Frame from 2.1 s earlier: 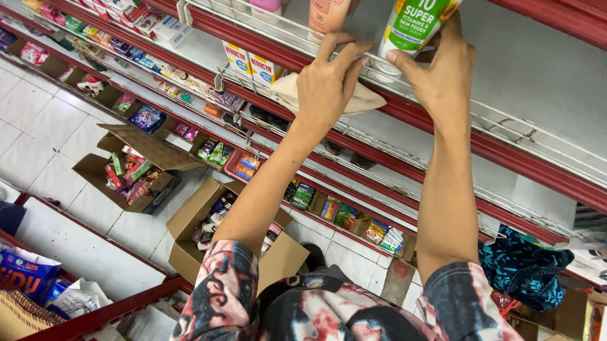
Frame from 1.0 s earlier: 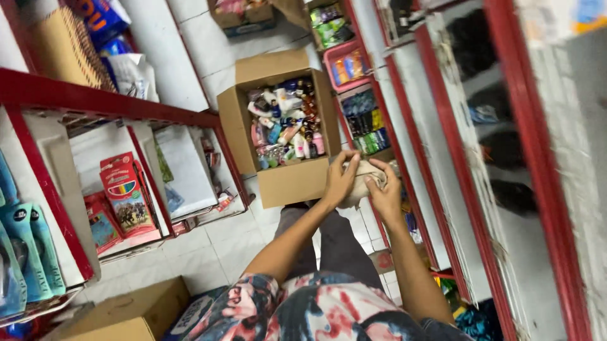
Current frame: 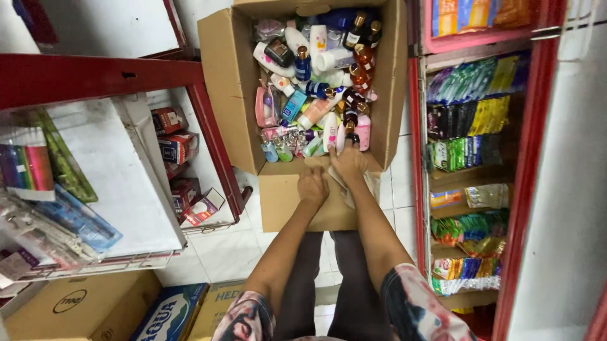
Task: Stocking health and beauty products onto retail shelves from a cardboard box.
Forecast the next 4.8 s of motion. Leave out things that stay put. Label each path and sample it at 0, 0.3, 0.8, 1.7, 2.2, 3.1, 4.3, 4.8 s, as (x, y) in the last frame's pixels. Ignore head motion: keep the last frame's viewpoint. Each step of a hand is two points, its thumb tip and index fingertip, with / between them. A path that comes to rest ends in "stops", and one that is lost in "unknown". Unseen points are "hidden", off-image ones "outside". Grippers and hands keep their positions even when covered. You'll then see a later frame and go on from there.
beige cloth: (343, 180) (358, 170) (360, 164) (349, 155) (361, 130) (361, 147) (370, 133) (364, 132)
white and peach Nivea tube: (317, 112) (317, 112) (317, 112) (335, 114) (336, 101) (315, 131) (288, 146) (292, 147)
small white bottle with pink print: (330, 133) (332, 127) (332, 121) (309, 139) (305, 138) (298, 131) (300, 133) hidden
left hand: (325, 179)/(321, 172) (326, 176)/(323, 170) (326, 169)/(323, 164) (326, 142)/(312, 143) (319, 143)/(304, 143) (305, 136)/(293, 141) (298, 148)/(299, 146) (303, 148)/(303, 146)
right hand: (330, 148)/(347, 142) (325, 143)/(341, 134) (328, 138)/(340, 129) (329, 137)/(323, 133) (320, 120)/(312, 114) (323, 163)/(320, 158) (343, 111)/(345, 106) (338, 110)/(340, 105)

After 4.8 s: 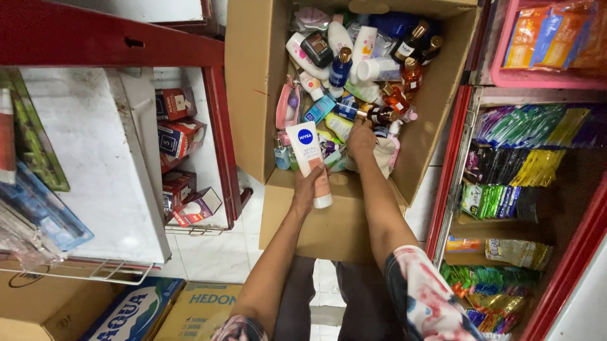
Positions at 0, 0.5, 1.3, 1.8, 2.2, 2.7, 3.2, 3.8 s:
beige cloth: (381, 154) (384, 154) outside hidden hidden hidden hidden hidden
left hand: (322, 165)/(321, 163) (320, 168)/(321, 169) (280, 223)/(429, 111) unknown
right hand: (356, 130)/(359, 125) (361, 141)/(362, 142) outside/(445, 231) unknown

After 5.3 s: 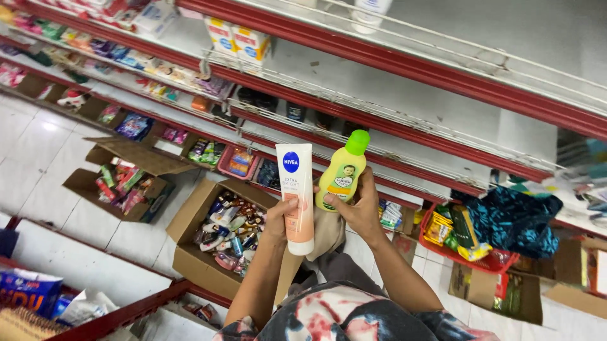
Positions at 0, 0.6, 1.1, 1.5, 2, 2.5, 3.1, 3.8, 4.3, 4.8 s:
beige cloth: (327, 232) (378, 203) (407, 177) (441, 183) (507, 178) outside outside outside outside outside
white and peach Nivea tube: (297, 197) (348, 174) (377, 158) (415, 161) (478, 147) outside outside outside outside outside
yellow baby bottle with green cap: (342, 173) (406, 152) (464, 142) (503, 147) (581, 140) outside outside hidden outside outside
left hand: (295, 203)/(309, 190) (352, 173)/(357, 168) (378, 158)/(390, 145) (416, 166)/(430, 152) (482, 157)/(493, 133) outside outside outside outside outside
right hand: (324, 199)/(346, 172) (386, 175)/(411, 152) (440, 159)/(466, 133) (481, 164)/(504, 134) (551, 157)/(597, 119) outside unknown

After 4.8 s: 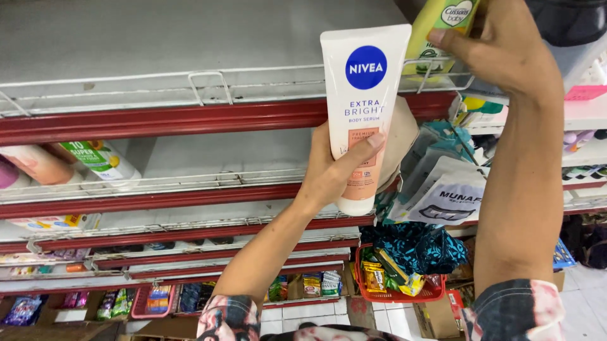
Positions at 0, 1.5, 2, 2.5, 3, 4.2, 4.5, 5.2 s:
beige cloth: (398, 137) (256, 259) (201, 284) (177, 323) (195, 324) (89, 286) (89, 259) (119, 227)
white and peach Nivea tube: (362, 117) (199, 261) outside (88, 311) (148, 276) (178, 223) (190, 163) (225, 121)
left hand: (374, 144)/(379, 129) (231, 256)/(217, 248) (109, 319)/(80, 319) (118, 302)/(118, 302) (112, 331)/(109, 285) (70, 272)/(88, 253) (91, 234)/(71, 212) (123, 202)/(76, 175)
right hand: (439, 39)/(450, 9) (263, 247)/(244, 232) (214, 272)/(194, 258) (171, 324)/(151, 300) (175, 311)/(165, 290) (157, 200)/(138, 183) (203, 150)/(177, 135) (249, 132)/(243, 100)

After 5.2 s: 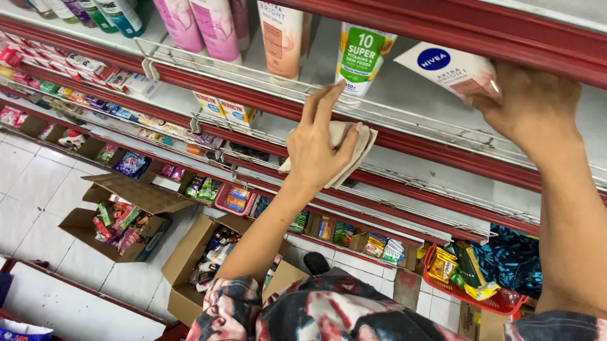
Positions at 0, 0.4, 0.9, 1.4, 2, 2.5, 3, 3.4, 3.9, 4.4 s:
green and white 10 Super lotion tube: (360, 57) (360, 57) (360, 57) (360, 57) (360, 57) (360, 57) (360, 57) (360, 57) (360, 57) (393, 79)
beige cloth: (347, 150) (346, 146) (343, 145) (336, 141) (342, 140) (349, 138) (339, 140) (342, 137) (352, 138) (352, 142)
white and peach Nivea tube: (455, 74) (464, 80) (423, 70) (428, 68) (417, 74) (420, 72) (405, 72) (411, 63) (397, 77) hidden
left hand: (356, 126)/(338, 83) (355, 119)/(332, 77) (350, 116)/(324, 72) (344, 110)/(320, 72) (349, 106)/(324, 70) (353, 106)/(331, 70) (346, 109)/(324, 74) (347, 108)/(326, 69) (355, 106)/(328, 67) (361, 115)/(348, 74)
right hand: (476, 97)/(500, 58) (465, 91)/(482, 73) (414, 81)/(423, 65) (439, 92)/(436, 59) (421, 92)/(426, 55) (403, 85)/(420, 67) (404, 80)/(406, 62) (410, 73)/(410, 55) (376, 91)/(401, 52) (383, 94)/(410, 72)

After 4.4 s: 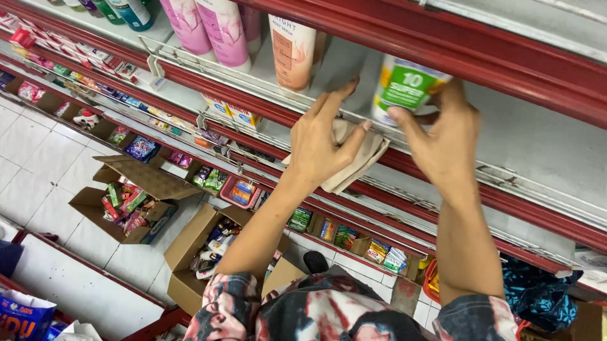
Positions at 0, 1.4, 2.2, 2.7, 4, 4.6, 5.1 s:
green and white 10 Super lotion tube: (404, 91) (503, 112) (503, 112) (503, 112) (503, 112) (490, 110) (374, 73)
beige cloth: (356, 153) (311, 143) (312, 135) (314, 135) (345, 152) (358, 161) (330, 155)
white and peach Nivea tube: hidden (415, 74) (351, 41) hidden hidden hidden hidden
left hand: (367, 126)/(357, 84) (306, 111)/(284, 83) (310, 103)/(304, 87) (309, 102)/(306, 88) (343, 125)/(339, 106) (356, 136)/(353, 115) (331, 129)/(322, 107)
right hand: (392, 106)/(422, 86) (411, 86)/(445, 59) (380, 43)/(388, 34) (387, 51)/(392, 42) (400, 98)/(406, 70) (473, 121)/(530, 94) (367, 105)/(392, 65)

